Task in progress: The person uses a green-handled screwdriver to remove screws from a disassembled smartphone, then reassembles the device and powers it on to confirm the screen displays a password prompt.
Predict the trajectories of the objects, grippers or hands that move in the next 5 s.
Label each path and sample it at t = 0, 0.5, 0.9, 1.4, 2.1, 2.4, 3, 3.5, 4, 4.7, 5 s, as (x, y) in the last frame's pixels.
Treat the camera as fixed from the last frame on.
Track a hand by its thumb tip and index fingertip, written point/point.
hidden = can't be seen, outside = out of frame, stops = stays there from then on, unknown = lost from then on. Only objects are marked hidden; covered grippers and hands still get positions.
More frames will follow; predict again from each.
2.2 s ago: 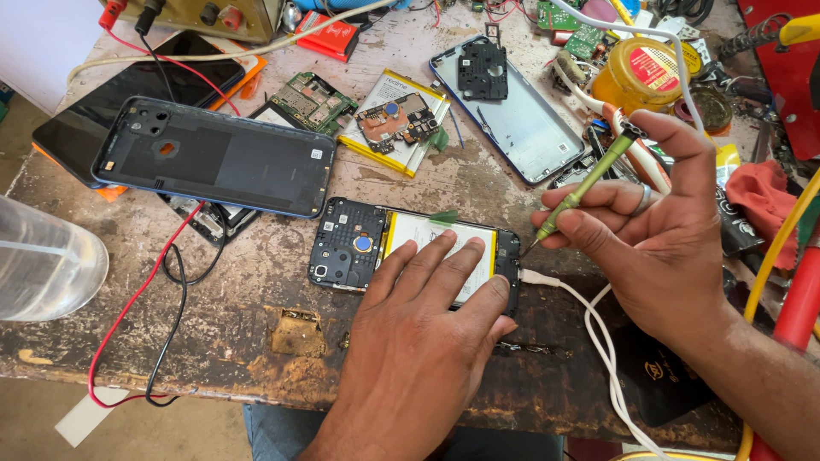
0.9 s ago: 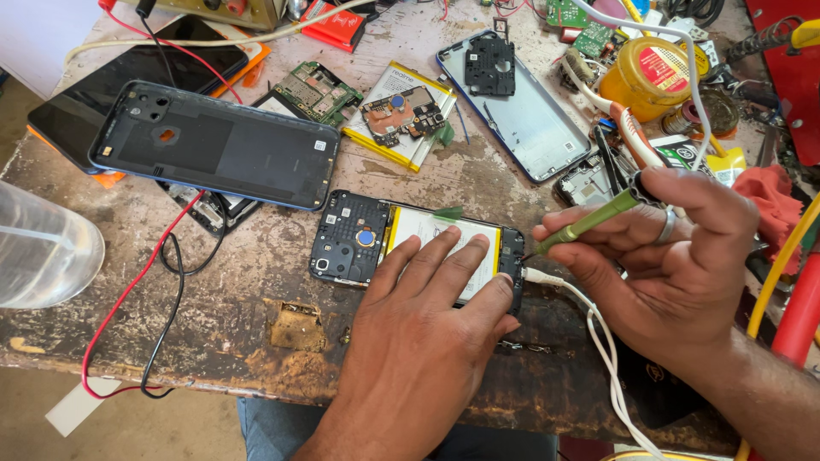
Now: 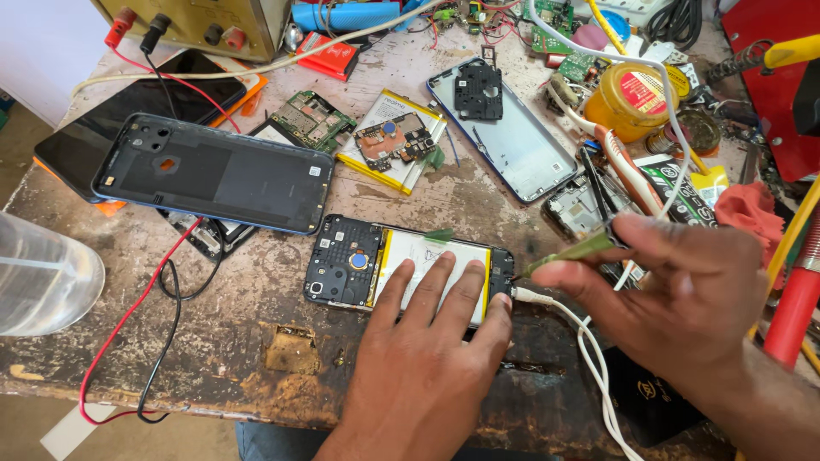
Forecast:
green-handled screwdriver: (579, 250) (562, 252) (562, 259) (563, 265) (585, 127) (581, 128) (596, 208) (576, 223) (584, 225) (587, 237) (590, 234)
left hand: (489, 337)/(496, 302) (489, 339)/(494, 312) (490, 346)/(494, 313) (522, 405)/(492, 312) (523, 410)/(482, 313) (525, 409)/(485, 315) (525, 401)/(495, 308) (522, 402)/(495, 319) unknown
right hand: (559, 277)/(593, 203) (540, 288)/(597, 216) (546, 288)/(613, 228) (538, 295)/(595, 244) (562, 151)/(632, 77) (559, 156)/(625, 83) (592, 236)/(651, 147) (570, 254)/(620, 167) (577, 256)/(632, 168) (573, 270)/(637, 189) (575, 269)/(644, 187)

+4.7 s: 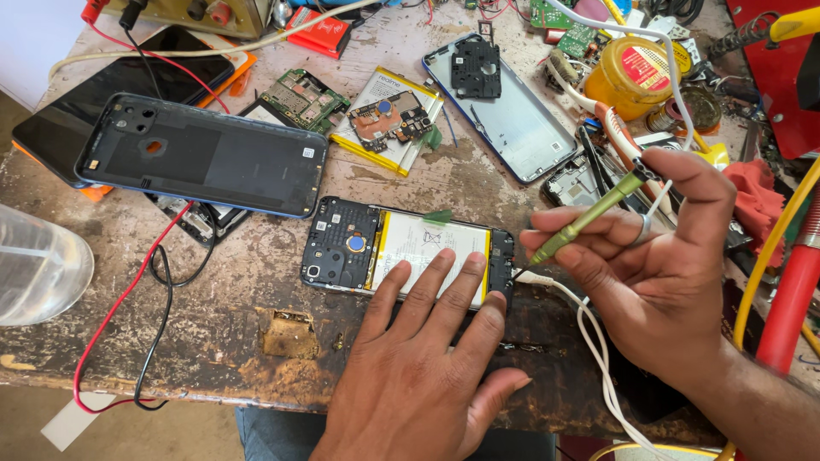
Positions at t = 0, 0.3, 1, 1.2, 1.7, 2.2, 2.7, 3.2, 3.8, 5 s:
green-handled screwdriver: (586, 219) (589, 216) (616, 218) (620, 234) (598, 237) (572, 247) (566, 247) (561, 265) (551, 269) (552, 78)
left hand: (520, 385)/(494, 306) (521, 387)/(494, 305) (536, 302)/(515, 282) (532, 301)/(514, 285) (546, 348)/(503, 282) (528, 368)/(498, 313) (522, 368)/(498, 322) (517, 371)/(498, 325) (483, 338)/(496, 314) (488, 332)/(487, 307)
right hand: (571, 253)/(637, 170) (574, 251)/(644, 168) (597, 256)/(692, 157) (593, 264)/(700, 174) (573, 271)/(666, 200) (558, 282)/(630, 210) (576, 272)/(618, 232) (542, 289)/(594, 243) (532, 295)/(597, 246) (533, 107)/(598, 44)

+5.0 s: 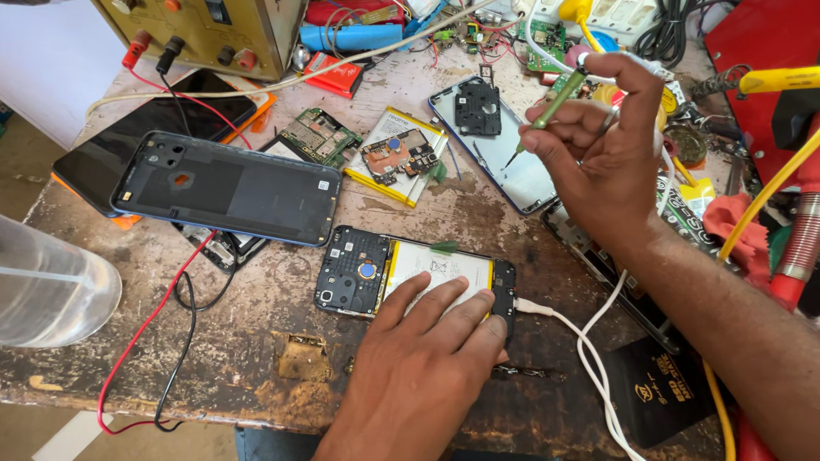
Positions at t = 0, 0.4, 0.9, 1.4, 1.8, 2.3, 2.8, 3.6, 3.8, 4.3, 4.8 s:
green-handled screwdriver: (548, 113) (540, 115) (589, 121) (580, 217) (584, 224) (597, 246) (602, 274) (574, 296) (575, 298) (575, 301) (563, 319)
left hand: (491, 355)/(490, 330) (490, 352)/(490, 330) (515, 351)/(488, 300) (521, 328)/(490, 289) (504, 317)/(487, 304) (501, 317)/(487, 311) (476, 329)/(495, 298) (477, 333)/(498, 310) stops
right hand: (531, 139)/(590, 84) (524, 142)/(577, 87) (563, 147)/(646, 74) (570, 245)/(641, 158) (563, 255)/(649, 176) (564, 281)/(675, 206) (578, 308)/(668, 235) (558, 329)/(635, 266) (559, 330)/(633, 267) (564, 332)/(634, 271) (590, 337)/(602, 280)

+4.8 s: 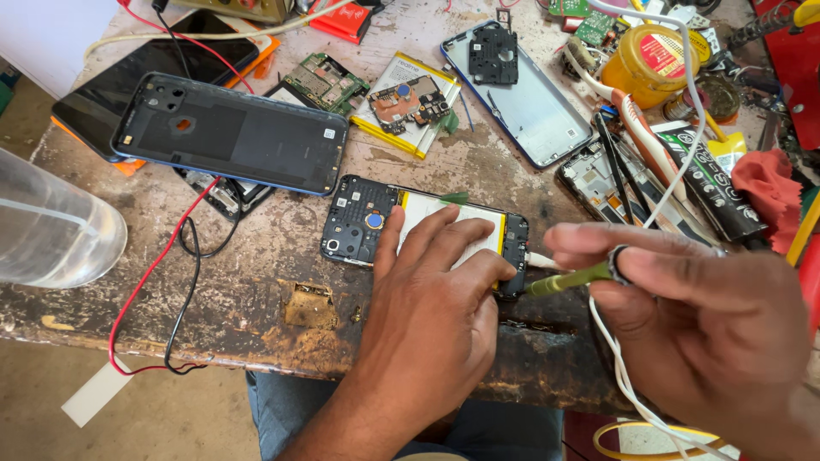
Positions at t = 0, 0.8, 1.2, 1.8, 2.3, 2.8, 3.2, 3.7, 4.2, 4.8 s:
green-handled screwdriver: (573, 279) (565, 303) (560, 308) (557, 326) (616, 90) outside outside outside (597, 165) (600, 192)
left hand: (487, 294)/(504, 272) (514, 315)/(496, 293) (508, 321)/(497, 291) (509, 320)/(497, 296) (512, 310)/(498, 285) (519, 294)/(504, 267) (525, 297)/(505, 267) (518, 282)/(500, 245) (524, 277)/(501, 223) (514, 273)/(495, 265)
right hand: (600, 298)/(616, 238) (563, 327)/(589, 285) (632, 308)/(549, 292) (612, 328)/(537, 309) (571, 123)/(657, 24) outside outside outside (574, 194)/(662, 97) (564, 229)/(679, 140)

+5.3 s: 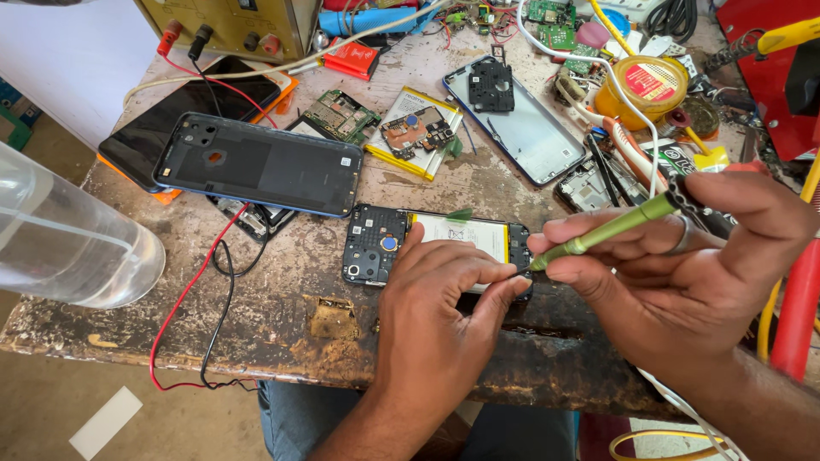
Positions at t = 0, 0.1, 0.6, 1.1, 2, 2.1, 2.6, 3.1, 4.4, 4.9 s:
green-handled screwdriver: (605, 232) (604, 236) (601, 212) (563, 169) (557, 182) (552, 183) (550, 189) (552, 184) (551, 197) (548, 205)
opened smartphone with white and yellow battery: (438, 251) (438, 251) (438, 251) (435, 256) (437, 258) (435, 258) (433, 264) stops
left hand: (521, 287)/(504, 276) (519, 287)/(503, 276) (535, 297)/(479, 211) (534, 303)/(513, 257) (540, 313)/(514, 257) (538, 315)/(514, 259) (544, 327)/(512, 260) (544, 328)/(515, 265) (539, 329)/(510, 269) (543, 334)/(514, 272)
right hand: (564, 259)/(677, 188) (560, 262)/(673, 198) (569, 244)/(673, 164) (550, 201)/(612, 132) (539, 194)/(599, 136) (545, 197)/(594, 143) (530, 211)/(589, 147) (534, 204)/(595, 141) (533, 223)/(595, 166) (535, 233)/(593, 183)

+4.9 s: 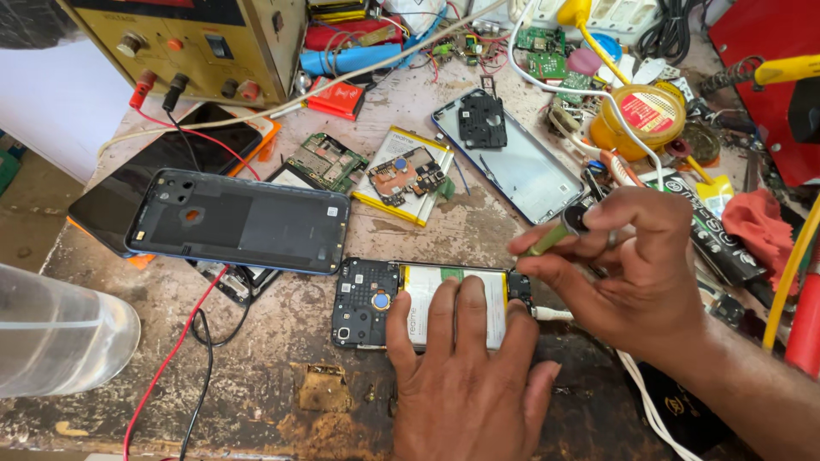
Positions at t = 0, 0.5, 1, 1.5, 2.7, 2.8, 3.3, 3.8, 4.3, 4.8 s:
green-handled screwdriver: (548, 239) (553, 232) (546, 198) (513, 101) (509, 75) (509, 79) (543, 72) (596, 219) (604, 241) (619, 261)
small black motherboard cover plate: (482, 122) (482, 122) (482, 122) (477, 118) (529, 164) stops
left hand: (550, 375)/(515, 309) (553, 372)/(517, 312) (549, 364)/(516, 304) (550, 361)/(518, 303) (508, 341)/(492, 314) (508, 341)/(494, 315) (511, 323)/(484, 291) (526, 324)/(494, 290) (515, 319)/(499, 306) (523, 329)/(504, 318)
right hand: (536, 266)/(594, 218) (543, 261)/(607, 209) (537, 219)/(594, 149) (483, 131)/(514, 101) (500, 91)/(537, 38) (499, 94)/(537, 46) (535, 84)/(596, 18) (593, 234)/(668, 154) (587, 265)/(689, 177) (596, 284)/(709, 201)

